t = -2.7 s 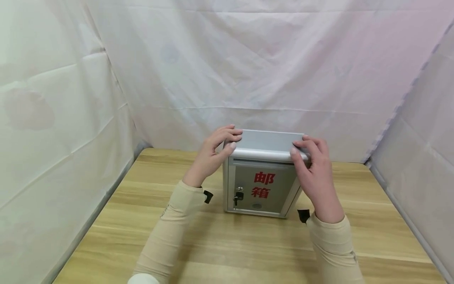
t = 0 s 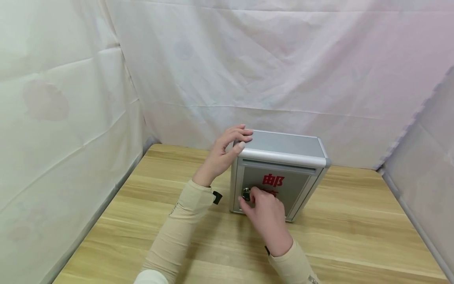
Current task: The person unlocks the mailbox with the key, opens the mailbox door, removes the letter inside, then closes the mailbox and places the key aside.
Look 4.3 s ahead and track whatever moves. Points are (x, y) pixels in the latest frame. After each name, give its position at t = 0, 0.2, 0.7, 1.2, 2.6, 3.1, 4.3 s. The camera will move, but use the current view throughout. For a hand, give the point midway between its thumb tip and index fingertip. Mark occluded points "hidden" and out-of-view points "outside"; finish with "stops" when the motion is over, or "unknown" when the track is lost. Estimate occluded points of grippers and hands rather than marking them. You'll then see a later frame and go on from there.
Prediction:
right hand: (246, 205) (247, 204) (246, 203) (247, 205) (243, 174) (243, 175) (283, 228)

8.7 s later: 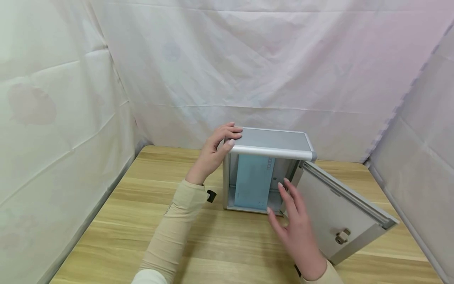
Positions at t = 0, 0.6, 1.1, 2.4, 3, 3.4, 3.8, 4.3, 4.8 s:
light blue envelope: (254, 182) (254, 182) (253, 182) (252, 182) (248, 182) (250, 184) (258, 188) (264, 198) (254, 220)
right hand: (274, 197) (267, 191) (264, 185) (267, 179) (261, 185) (266, 187) (275, 194) (286, 207) (279, 228)

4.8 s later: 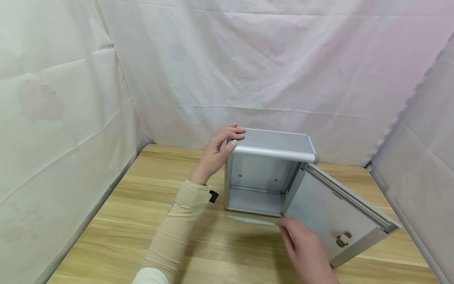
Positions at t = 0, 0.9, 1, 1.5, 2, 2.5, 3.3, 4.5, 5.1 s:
light blue envelope: (255, 221) (261, 249) (260, 250) (258, 254) (257, 247) (255, 239) stops
right hand: (280, 229) (259, 264) (260, 269) (252, 267) (254, 263) (253, 250) (251, 249) (273, 217) (315, 202)

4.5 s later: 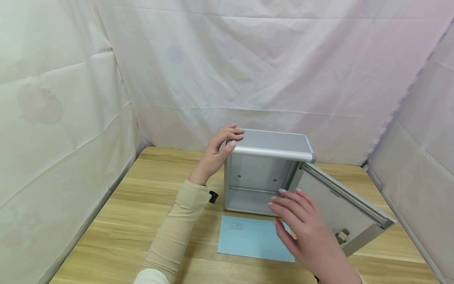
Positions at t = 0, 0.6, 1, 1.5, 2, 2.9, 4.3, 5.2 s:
right hand: (272, 215) (314, 199) (330, 197) (338, 203) (329, 215) (270, 218) (235, 168) (236, 166)

